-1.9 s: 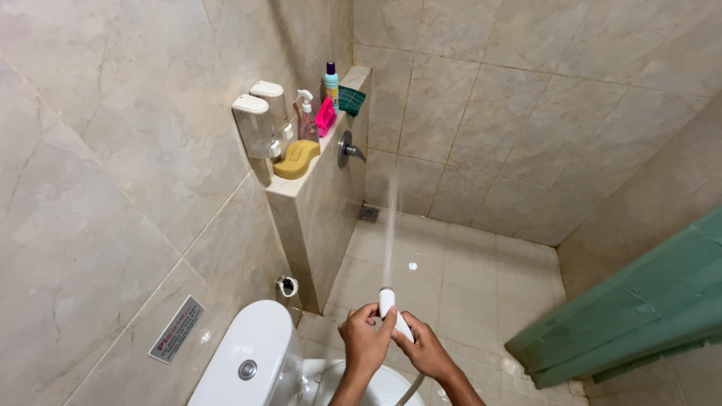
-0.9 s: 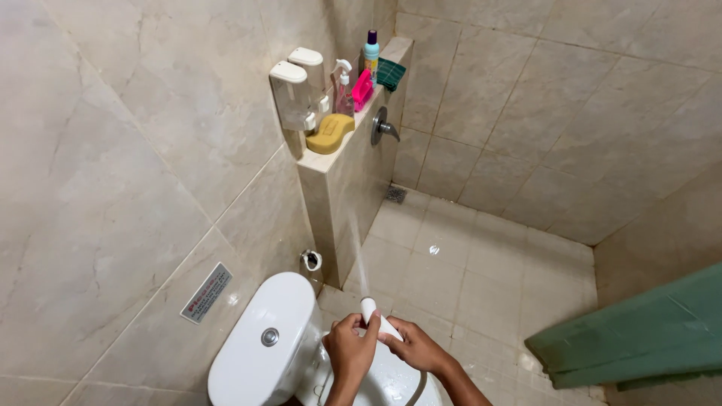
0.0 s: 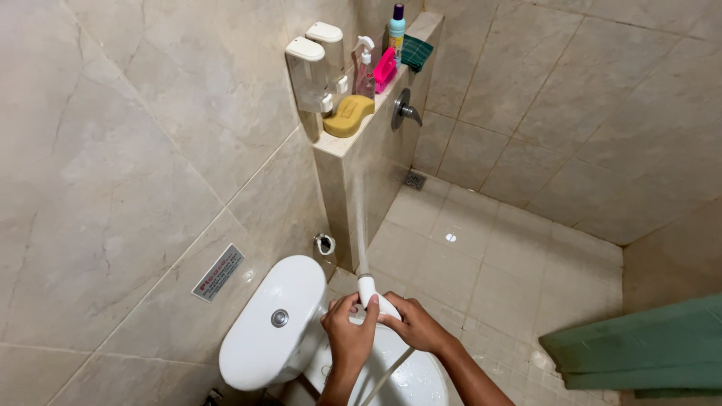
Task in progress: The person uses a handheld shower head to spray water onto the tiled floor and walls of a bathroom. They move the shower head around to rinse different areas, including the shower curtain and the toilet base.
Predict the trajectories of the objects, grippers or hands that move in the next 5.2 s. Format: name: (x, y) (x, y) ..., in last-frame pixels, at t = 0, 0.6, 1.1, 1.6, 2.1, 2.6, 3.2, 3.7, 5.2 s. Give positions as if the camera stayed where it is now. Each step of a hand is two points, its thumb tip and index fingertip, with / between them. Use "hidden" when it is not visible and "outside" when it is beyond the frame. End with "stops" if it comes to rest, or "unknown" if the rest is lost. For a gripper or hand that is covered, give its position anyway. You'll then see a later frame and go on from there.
white handheld sprayer with hose: (373, 299) (366, 299) (373, 308) (388, 305) (402, 301) (419, 296) (442, 268) (463, 232) (491, 221)
left hand: (375, 301)/(365, 297) (369, 301)/(358, 299) (375, 307)/(366, 310) (391, 306)/(381, 307) (406, 303)/(395, 301) (424, 300)/(412, 293) (446, 274)/(434, 266) (474, 235)/(459, 229) (508, 226)/(493, 217)
right hand: (376, 315)/(382, 312) (370, 318)/(372, 310) (376, 326)/(378, 320) (391, 323)/(392, 318) (405, 319)/(408, 315) (419, 314)/(424, 310) (443, 286)/(442, 280) (463, 251)/(459, 244) (484, 239)/(476, 229)

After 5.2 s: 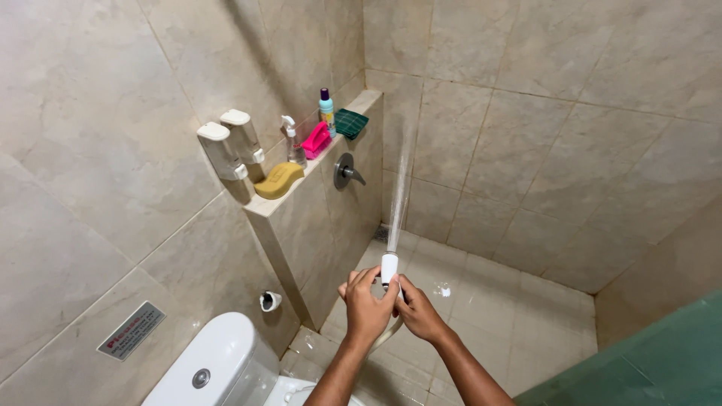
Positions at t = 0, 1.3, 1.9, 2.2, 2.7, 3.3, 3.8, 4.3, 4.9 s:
white handheld sprayer with hose: (390, 274) (380, 284) (349, 283) (345, 281) (357, 280) (385, 282) (413, 294) (443, 314) (466, 332)
left hand: (396, 279)/(385, 271) (381, 292)/(373, 273) (351, 293)/(342, 273) (346, 292)/(337, 272) (359, 291)/(348, 270) (382, 298)/(380, 271) (409, 309)/(411, 283) (437, 328)/(442, 303) (460, 346)/(464, 326)
right hand: (391, 293)/(386, 283) (369, 304)/(374, 277) (342, 300)/(343, 285) (341, 299)/(342, 282) (350, 294)/(349, 279) (377, 293)/(382, 273) (402, 303)/(408, 285) (429, 324)/(435, 307) (449, 342)/(459, 325)

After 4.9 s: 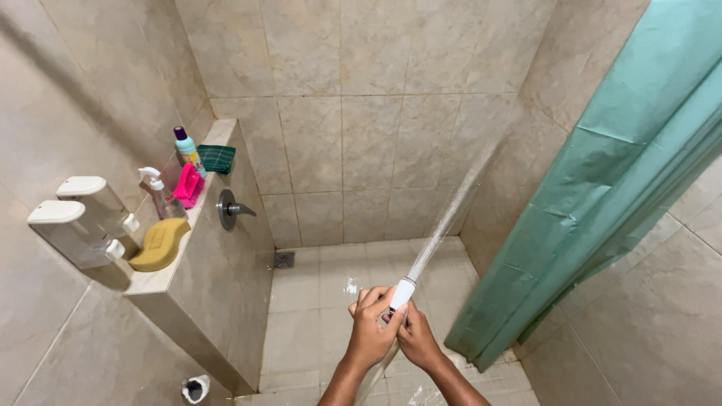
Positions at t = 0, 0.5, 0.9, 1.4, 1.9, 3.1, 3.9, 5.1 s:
white handheld sprayer with hose: (402, 298) (417, 315) (417, 325) (407, 327) (386, 329) (327, 341) (331, 337) (410, 326)
left hand: (405, 310)/(400, 292) (422, 321)/(419, 310) (422, 330)/(416, 320) (411, 329)/(407, 320) (388, 332)/(382, 323) (331, 345)/(317, 341) (335, 339)/(323, 335) (414, 330)/(409, 319)
right hand: (391, 314)/(392, 296) (404, 332)/(403, 325) (404, 343)/(405, 331) (402, 347)/(403, 328) (384, 347)/(382, 328) (329, 360)/(323, 342) (335, 355)/(328, 339) (406, 347)/(406, 326)

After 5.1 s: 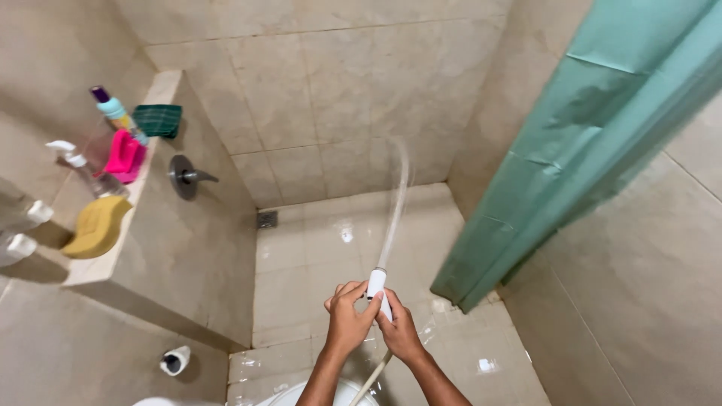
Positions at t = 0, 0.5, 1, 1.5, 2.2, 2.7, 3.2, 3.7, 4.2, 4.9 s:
white handheld sprayer with hose: (378, 290) (410, 304) (419, 311) (420, 311) (413, 308) (402, 303) (391, 298) (371, 296) (351, 295) (315, 300)
left hand: (380, 296)/(375, 284) (410, 312)/(407, 299) (419, 321)/(417, 306) (420, 320)/(418, 305) (413, 317)/(410, 302) (403, 313)/(399, 297) (391, 307)/(388, 293) (371, 303)/(366, 290) (351, 301)/(345, 290) (317, 305)/(309, 297)
right hand: (376, 310)/(375, 289) (405, 323)/(407, 302) (414, 331)/(417, 309) (414, 329)/(417, 307) (407, 328)/(411, 305) (398, 324)/(402, 300) (389, 318)/(391, 295) (369, 314)/(370, 292) (352, 313)/(348, 294) (319, 319)/(313, 302)

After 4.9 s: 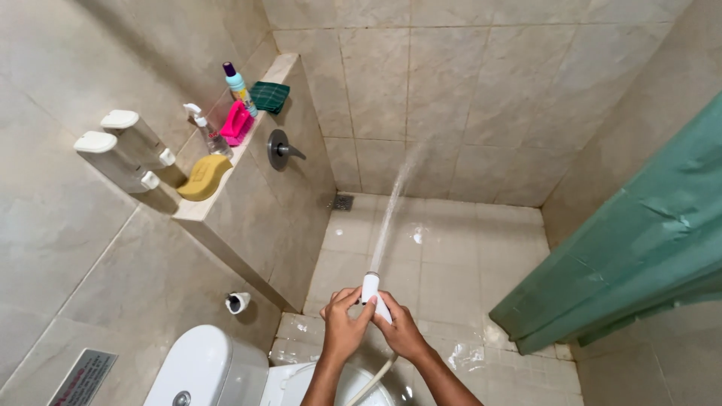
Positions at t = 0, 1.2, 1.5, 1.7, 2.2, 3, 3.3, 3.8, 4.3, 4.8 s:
white handheld sprayer with hose: (373, 294) (345, 312) (367, 333) (381, 336) (385, 301) (344, 236) (334, 224) (315, 212) (312, 213) (310, 209)
left hand: (374, 300)/(369, 290) (348, 319)/(340, 311) (373, 341)/(360, 332) (388, 344)/(375, 335) (395, 306)/(381, 298) (351, 232)/(340, 228) (341, 221)/(331, 218) (319, 208)/(311, 208) (317, 208)/(310, 210) (313, 202)/(304, 200)
right hand: (372, 314)/(370, 296) (347, 331)/(340, 315) (373, 353)/(361, 335) (386, 355)/(375, 339) (389, 320)/(380, 307) (349, 257)/(343, 252) (341, 244)/(333, 238) (322, 228)/(315, 225) (322, 233)/(316, 225) (317, 225)/(312, 222)

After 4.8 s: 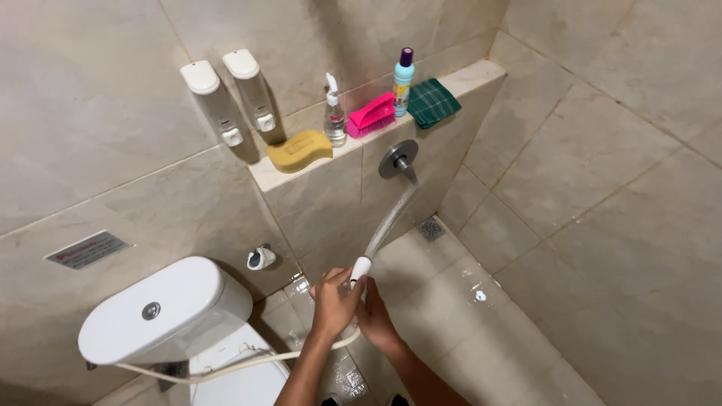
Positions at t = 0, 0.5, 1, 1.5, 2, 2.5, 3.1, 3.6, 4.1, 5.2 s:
white handheld sprayer with hose: (360, 274) (330, 275) (305, 279) (299, 281) (289, 280) (309, 273) (353, 269) (371, 269) (352, 269) (348, 269)
left hand: (364, 279)/(359, 265) (337, 276)/(328, 268) (311, 278)/(301, 278) (305, 278)/(293, 276) (294, 277)/(284, 279) (314, 272)/(304, 271) (357, 273)/(351, 264) (373, 276)/(366, 259) (354, 278)/(346, 261) (351, 275)/(341, 262)
right hand: (355, 292)/(356, 281) (330, 298)/(326, 283) (306, 301)/(303, 284) (302, 304)/(298, 281) (295, 304)/(287, 284) (310, 295)/(305, 279) (348, 289)/(349, 280) (361, 291)/(363, 280) (346, 288)/(343, 279) (342, 289)/(340, 277)

